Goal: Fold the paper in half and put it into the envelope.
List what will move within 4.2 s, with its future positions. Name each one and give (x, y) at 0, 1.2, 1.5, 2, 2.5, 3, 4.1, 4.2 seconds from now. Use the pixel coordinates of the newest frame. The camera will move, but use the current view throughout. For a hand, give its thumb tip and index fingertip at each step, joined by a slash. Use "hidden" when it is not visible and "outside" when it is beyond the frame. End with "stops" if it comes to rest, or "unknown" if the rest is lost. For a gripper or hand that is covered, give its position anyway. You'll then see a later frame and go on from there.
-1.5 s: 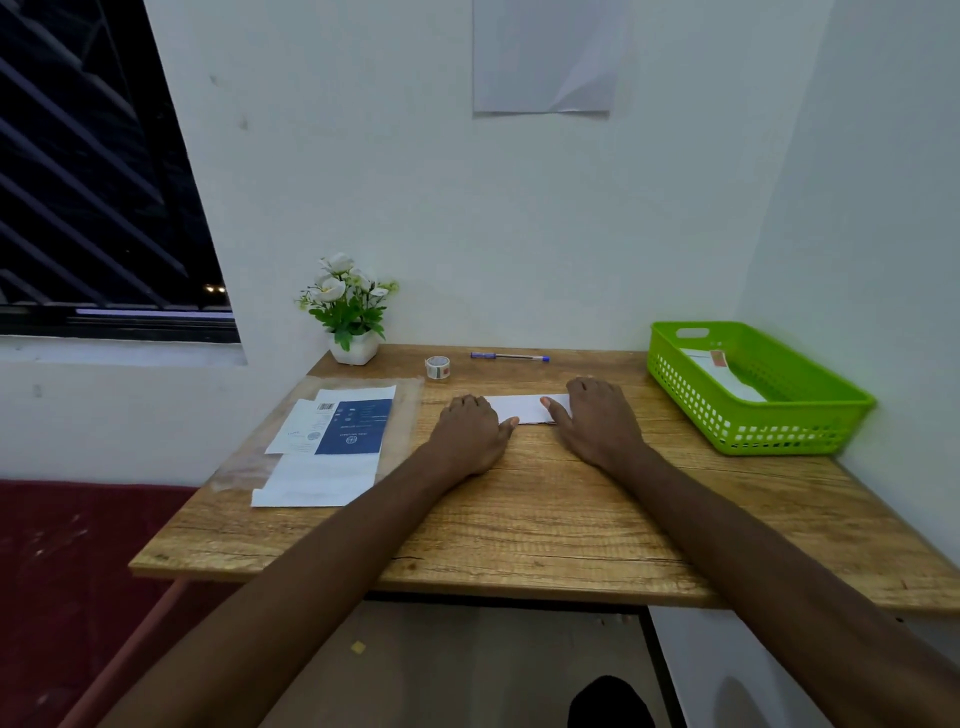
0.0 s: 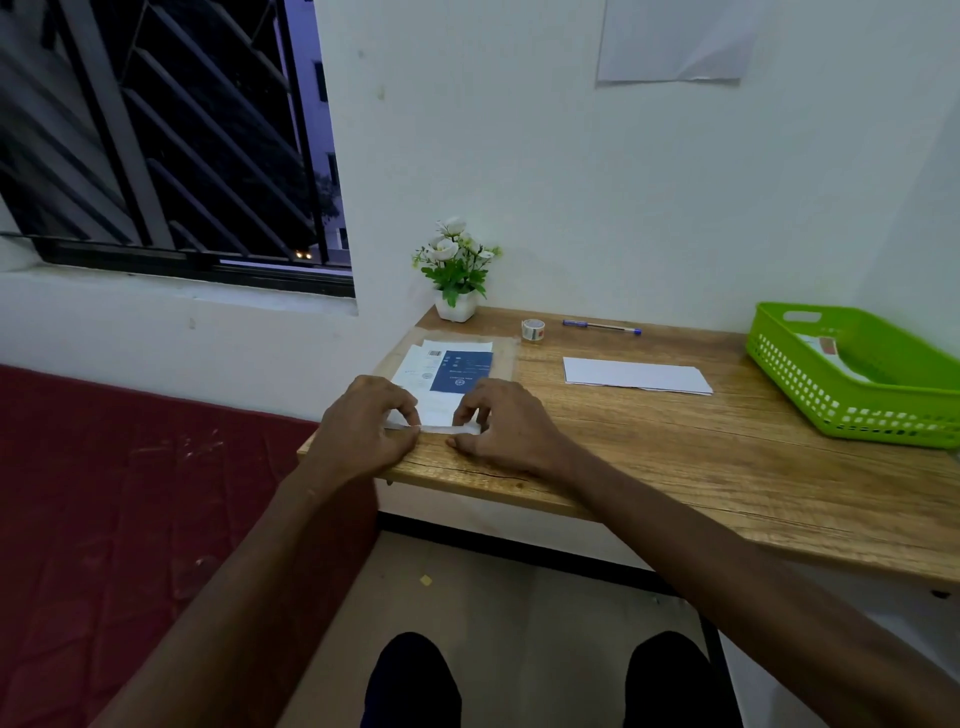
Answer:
white envelope: (432, 411) (451, 397) (472, 376) (514, 371) (565, 374) (553, 396) (569, 378) (571, 379)
left hand: (416, 434)/(417, 427) (414, 434)/(414, 423) (416, 419)/(418, 404) (446, 370)/(462, 344) (531, 393)/(535, 357) (631, 416)/(605, 338) (612, 404)/(597, 320) (612, 406)/(598, 322)
right hand: (444, 438)/(454, 424) (485, 403)/(481, 401) (533, 374)/(523, 366) (596, 398)/(584, 377) (633, 373)/(626, 351) (628, 372)/(629, 352) (638, 368)/(636, 349) (639, 369)/(637, 346)

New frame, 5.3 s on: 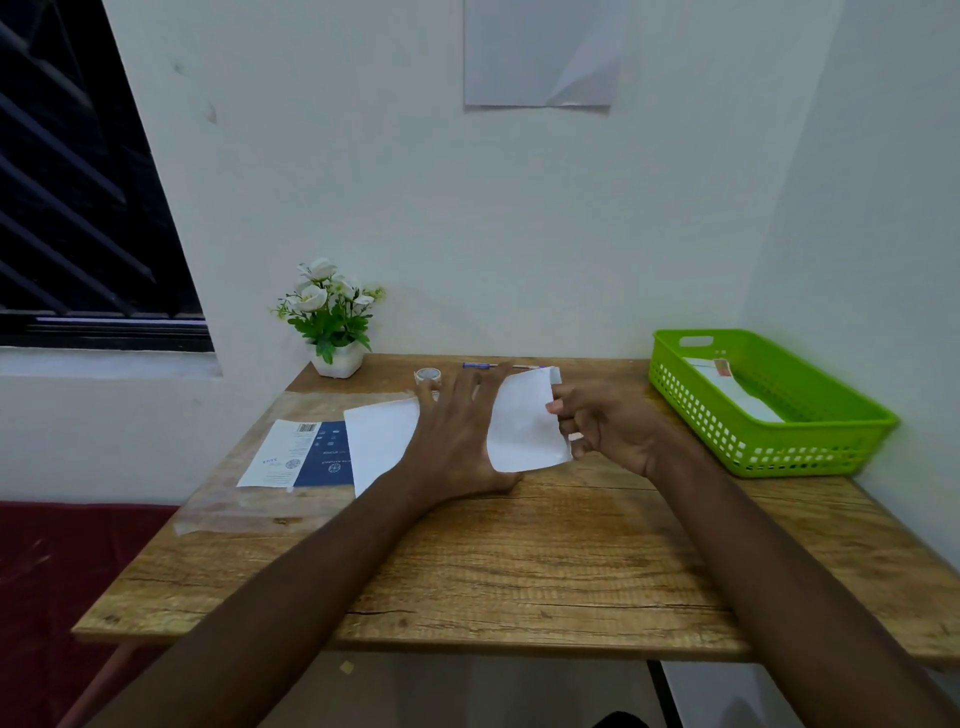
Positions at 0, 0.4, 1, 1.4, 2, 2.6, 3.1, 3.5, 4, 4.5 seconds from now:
white envelope: (458, 434) (452, 436) (475, 425) (464, 424) (435, 421) (432, 411) (425, 408) (396, 395) (382, 398) (392, 403)
folded white paper: (580, 435) (580, 435) (580, 435) (580, 435) (580, 435) (547, 432) (560, 425) (573, 375) (562, 379) (569, 395)
left hand: (523, 475)/(508, 365) (527, 480)/(517, 363) (509, 474)/(506, 357) (502, 464)/(493, 357) (483, 454)/(464, 372) (481, 449)/(452, 368) (477, 444)/(448, 362) (451, 429)/(420, 347) (437, 436)/(414, 344) (444, 447)/(432, 350)
right hand: (547, 410)/(523, 404) (534, 412)/(525, 416) (546, 412)/(522, 402) (556, 392)/(533, 385) (577, 412)/(604, 408) (562, 440)/(596, 430) (597, 427)/(604, 408) (627, 388)/(617, 368) (614, 387)/(603, 370) (611, 394)/(601, 377)

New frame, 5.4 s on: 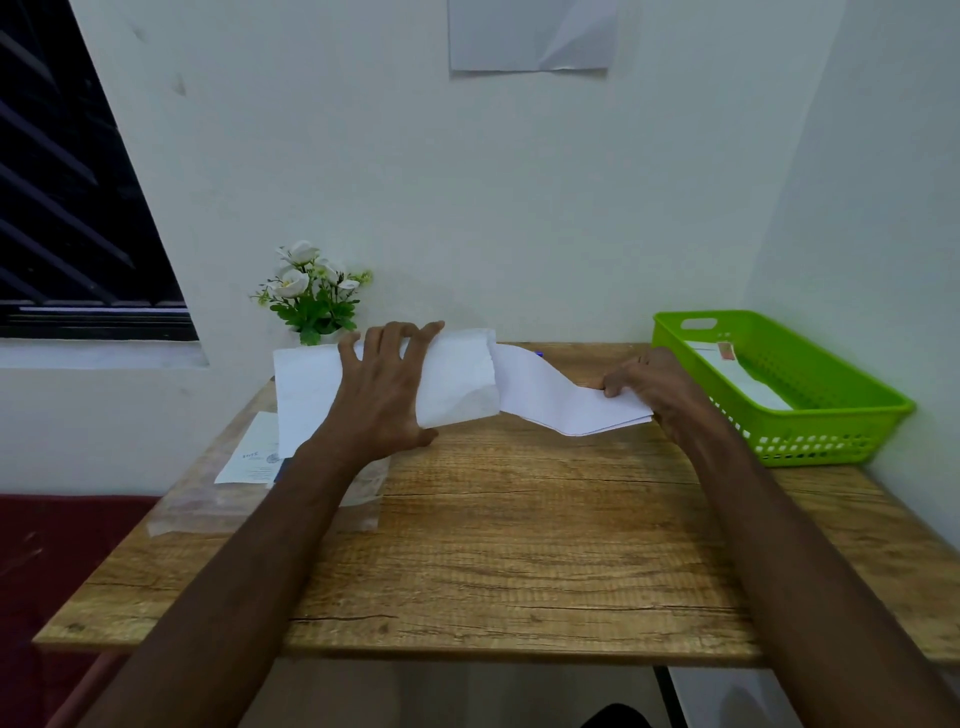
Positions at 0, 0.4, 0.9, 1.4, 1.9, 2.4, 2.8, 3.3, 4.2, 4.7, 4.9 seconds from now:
white envelope: (387, 387) (385, 389) (416, 409) (415, 406) (428, 410) (439, 409) (440, 415) (440, 417) (479, 427) (478, 444) (495, 478)
folded white paper: (562, 399) (557, 411) (555, 403) (540, 395) (544, 388) (540, 406) hidden hidden hidden hidden hidden
left hand: (438, 439)/(431, 327) (429, 448)/(441, 337) (460, 457)/(472, 351) (465, 448)/(458, 343) (476, 454)/(465, 344) (489, 453)/(474, 343) (493, 459)/(480, 345) (492, 459)/(484, 348) (470, 396)/(458, 373) (470, 395)/(466, 392) (475, 398)/(475, 374)
right hand: (605, 394)/(603, 391) (598, 404)/(604, 392) (584, 387)/(588, 376) (565, 380)/(572, 381) (557, 386)/(560, 385) (539, 397)/(543, 390) (533, 408)/(532, 399) (538, 411)/(527, 402) (572, 386)/(569, 369) (554, 393)/(559, 376) (539, 404)/(536, 384)

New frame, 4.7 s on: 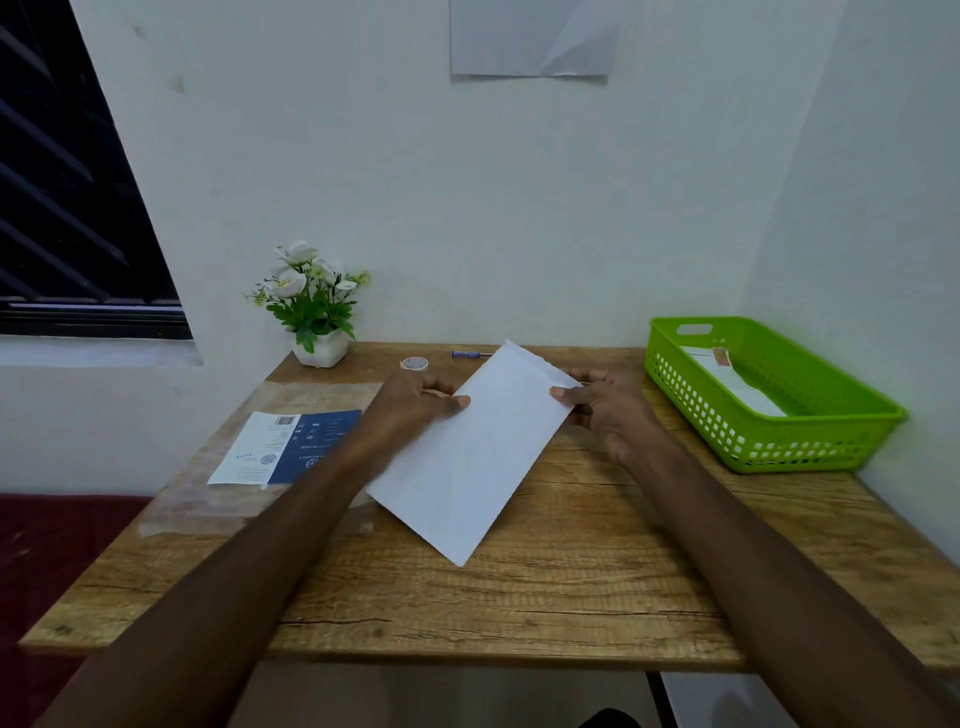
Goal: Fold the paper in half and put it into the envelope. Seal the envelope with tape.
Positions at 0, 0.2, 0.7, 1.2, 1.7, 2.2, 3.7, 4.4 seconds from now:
white envelope: (474, 447) (491, 481) (503, 501) (525, 500) stops
small roll of tape: (414, 366) (414, 366) (414, 366) (414, 366) (414, 366) (414, 366) (384, 371) (424, 404)
left hand: (467, 398)/(463, 395) (472, 401)/(472, 377) (479, 405)/(481, 395) (480, 413)/(473, 390) (500, 440)/(497, 408) (496, 437)/(495, 408) (388, 387)/(381, 378) (424, 411)/(435, 387)
right hand: (551, 397)/(556, 380) (535, 407)/(533, 388) (529, 411)/(526, 399) (545, 416)/(535, 406) (550, 414)/(538, 399) (509, 432)/(517, 419) (407, 374)/(414, 375) (429, 415)/(453, 406)

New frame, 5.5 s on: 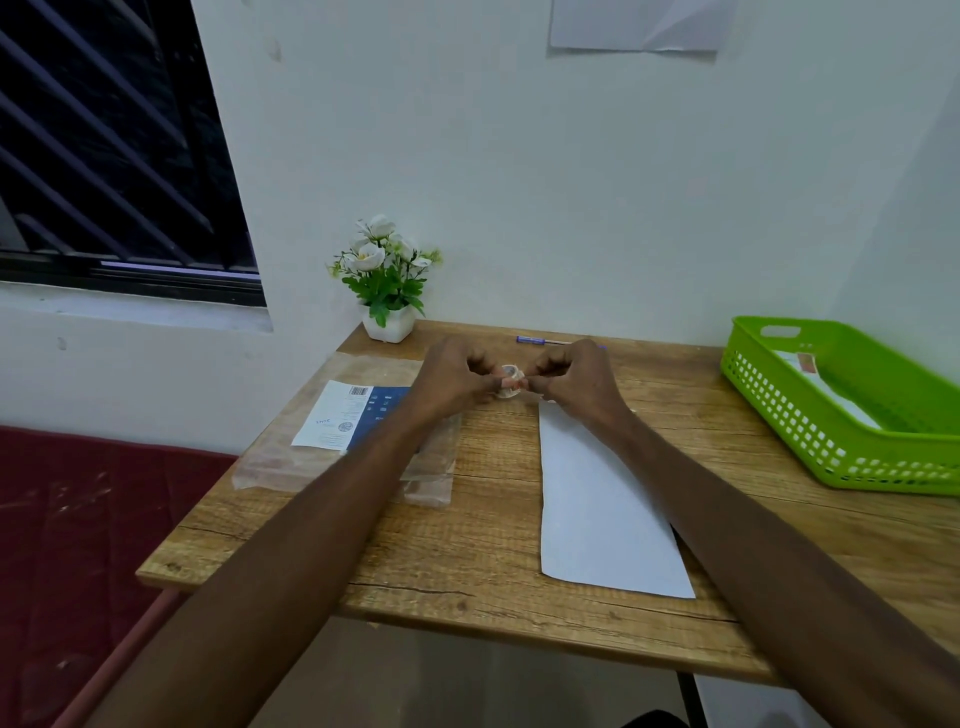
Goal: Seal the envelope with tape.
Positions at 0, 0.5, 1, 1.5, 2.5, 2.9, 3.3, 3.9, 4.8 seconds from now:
small roll of tape: (509, 381) (517, 383) (525, 391) (486, 372) (488, 350) stops
small piece of tape: hidden (534, 368) (546, 366) (549, 370) (559, 369) (588, 363) (635, 391) (626, 400) (619, 404)
left hand: (509, 383)/(497, 384) (519, 386)/(511, 386) (521, 395)/(517, 390) (485, 369)/(485, 363) (479, 345)/(476, 343) (538, 379)/(561, 365) (552, 421)/(595, 400) (561, 423)/(603, 399) (560, 420)/(604, 398)
right hand: (523, 387)/(529, 381) (543, 378)/(546, 368) (564, 368)/(557, 366) (557, 371)/(554, 367) (563, 374)/(576, 377) (588, 370)/(595, 368) (639, 397)/(634, 394) (632, 400)/(619, 406) (626, 408)/(611, 405)

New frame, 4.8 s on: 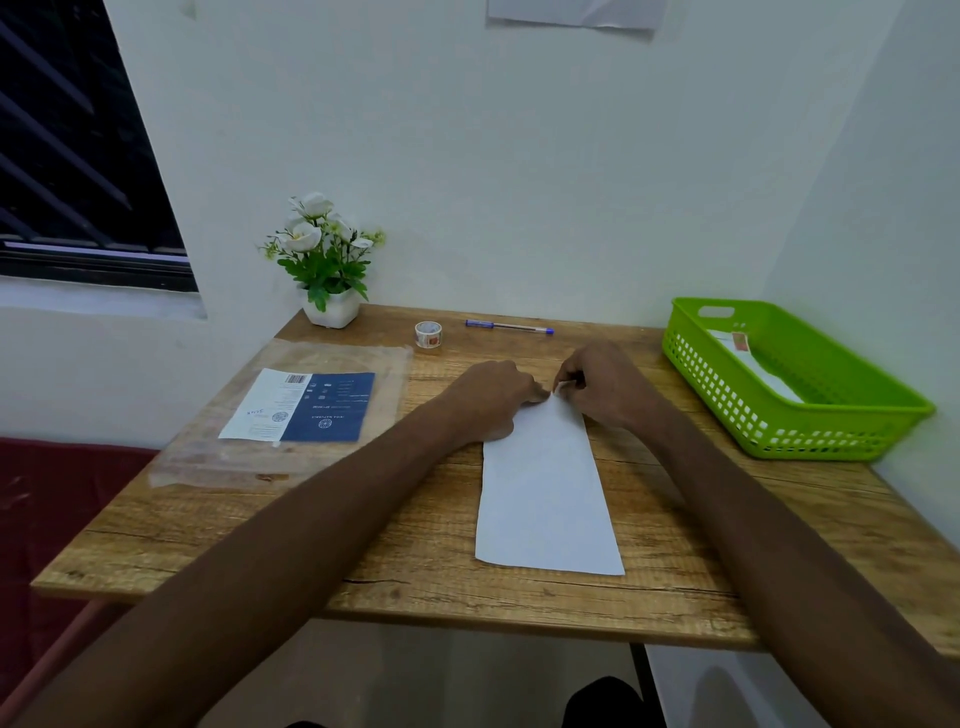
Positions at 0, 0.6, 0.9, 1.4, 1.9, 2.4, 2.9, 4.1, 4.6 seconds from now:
left hand: (505, 403)/(548, 380) (512, 405)/(554, 376) (509, 405)/(560, 374) (506, 405)/(556, 382) (509, 406)/(562, 379) (503, 415)/(559, 399) (513, 413)/(560, 385) (512, 409)/(538, 383) (513, 408)/(555, 385)
right hand: (570, 390)/(555, 386) (575, 404)/(561, 392) (576, 405)/(565, 396) (582, 408)/(570, 401) (597, 400)/(570, 398) (596, 419)/(575, 406) (588, 400)/(569, 398) (594, 395)/(582, 402) (572, 398)/(572, 393)

